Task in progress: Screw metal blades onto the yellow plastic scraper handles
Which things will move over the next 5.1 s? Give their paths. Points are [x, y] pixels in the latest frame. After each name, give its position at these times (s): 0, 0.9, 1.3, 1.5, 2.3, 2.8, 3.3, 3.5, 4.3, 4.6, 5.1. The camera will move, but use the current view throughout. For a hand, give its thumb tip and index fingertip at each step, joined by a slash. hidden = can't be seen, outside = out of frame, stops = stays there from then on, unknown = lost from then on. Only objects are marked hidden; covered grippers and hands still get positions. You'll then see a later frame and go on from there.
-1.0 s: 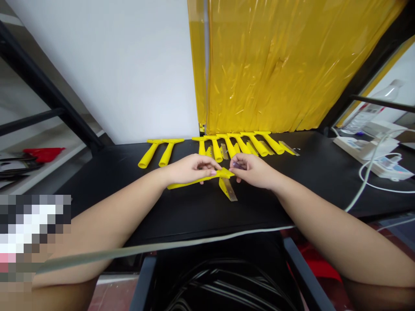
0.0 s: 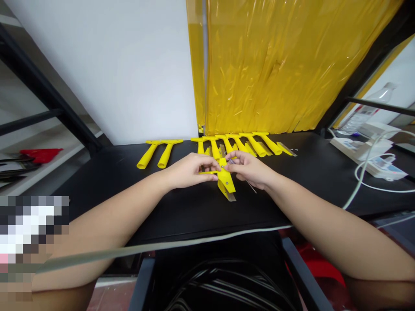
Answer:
yellow plastic scraper handle: [210, 175] [211, 176] [212, 181] [211, 179] [211, 179] [205, 172] [196, 165] [197, 165] [209, 162] [209, 162] [194, 155]
small dark red screwdriver: [243, 175] [234, 167] [228, 174] [229, 173] [230, 172] [231, 168] [231, 177] [234, 169] [231, 167] [231, 167] [232, 176]
left hand: [219, 181]/[219, 173] [218, 183]/[220, 180] [218, 189]/[220, 186] [217, 187]/[220, 183] [216, 186]/[217, 183] [210, 179]/[211, 176] [201, 169]/[202, 168] [202, 170]/[203, 168] [210, 167]/[208, 166] [209, 169]/[208, 166] [200, 159]/[199, 157]
right hand: [223, 169]/[227, 161] [223, 173]/[222, 174] [223, 177]/[222, 180] [223, 175]/[222, 178] [222, 176]/[222, 177] [224, 170]/[223, 173] [222, 181]/[222, 184] [223, 174]/[220, 175] [219, 174]/[220, 167] [221, 170]/[220, 170] [222, 185]/[221, 184]

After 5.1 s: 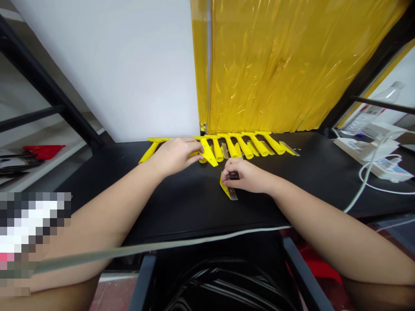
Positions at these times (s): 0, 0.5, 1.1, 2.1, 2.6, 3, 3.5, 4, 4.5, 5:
yellow plastic scraper handle: [196, 154] [204, 159] [256, 134] [251, 138] stops
metal blade with yellow clamp plate: [229, 190] [229, 190] [229, 190] [194, 177] [192, 161] [194, 156] stops
small dark red screwdriver: [233, 175] [235, 163] hidden hidden hidden hidden hidden hidden hidden hidden
left hand: [201, 158]/[200, 155] [216, 143]/[206, 142] [233, 151]/[233, 148] [196, 181]/[198, 186] [193, 164]/[194, 167] [195, 160]/[196, 157] [185, 154]/[191, 148] [183, 168]/[185, 165] [186, 166]/[186, 166] [191, 156]/[191, 157]
right hand: [224, 184]/[223, 183] [218, 170]/[220, 165] [254, 146]/[254, 140] [254, 147]/[255, 143] stops

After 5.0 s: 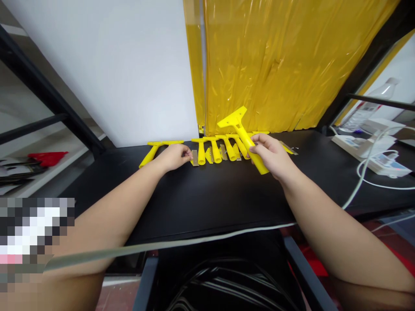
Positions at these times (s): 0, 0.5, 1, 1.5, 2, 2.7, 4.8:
yellow plastic scraper handle: [246, 139] [246, 139] [223, 156] [193, 150] [177, 155] [186, 155] [185, 152]
yellow scraper with metal blade: [167, 148] [167, 148] [167, 148] [167, 148] hidden hidden [153, 149]
left hand: [190, 158]/[190, 159] [188, 156]/[191, 154] [215, 160]/[214, 163] [196, 147]/[199, 147] [182, 149]/[183, 147] [189, 152]/[187, 148] [163, 148]/[154, 140]
right hand: [249, 149]/[249, 145] [249, 149]/[250, 144] [224, 159]/[224, 160] [214, 151]/[209, 153] [208, 166]/[200, 161] [208, 168]/[200, 161] unknown

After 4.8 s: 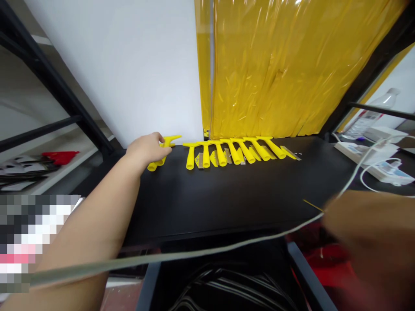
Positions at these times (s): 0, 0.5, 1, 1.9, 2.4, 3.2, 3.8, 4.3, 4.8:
small dark red screwdriver: hidden hidden [328, 124] [235, 152] [234, 153] [233, 156] stops
yellow scraper with metal blade: [163, 150] [179, 147] [212, 159] [219, 180] stops
left hand: [170, 150]/[162, 142] [180, 150]/[176, 142] [204, 164]/[208, 154] [211, 184]/[210, 182] stops

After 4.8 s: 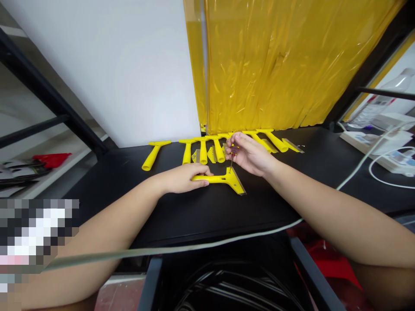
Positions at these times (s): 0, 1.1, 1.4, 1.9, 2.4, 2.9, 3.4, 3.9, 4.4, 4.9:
small dark red screwdriver: [233, 152] [235, 151] [233, 152] [243, 154] [240, 166] [239, 166] [238, 165] [238, 166] stops
right hand: [233, 136]/[236, 142] [235, 128]/[233, 143] [231, 135]/[236, 142] [244, 126]/[246, 143] [235, 148]/[242, 153] [238, 144]/[242, 152] [237, 151]/[233, 158] [236, 166]/[244, 156] [238, 159]/[232, 161] [244, 161]/[243, 165]

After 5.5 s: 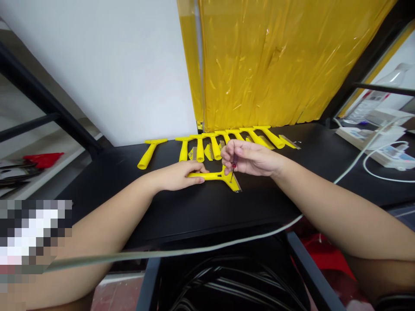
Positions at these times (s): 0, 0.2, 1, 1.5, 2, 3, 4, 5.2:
small dark red screwdriver: [234, 162] [236, 161] [233, 163] [235, 162] [235, 163] [232, 163] [230, 148] [228, 148]
right hand: [235, 150]/[236, 154] [234, 145]/[233, 162] [234, 147]/[235, 159] [233, 142]/[230, 160] [233, 142]/[233, 161] [230, 144]/[235, 159] [231, 129]/[235, 140] [226, 132]/[230, 139]

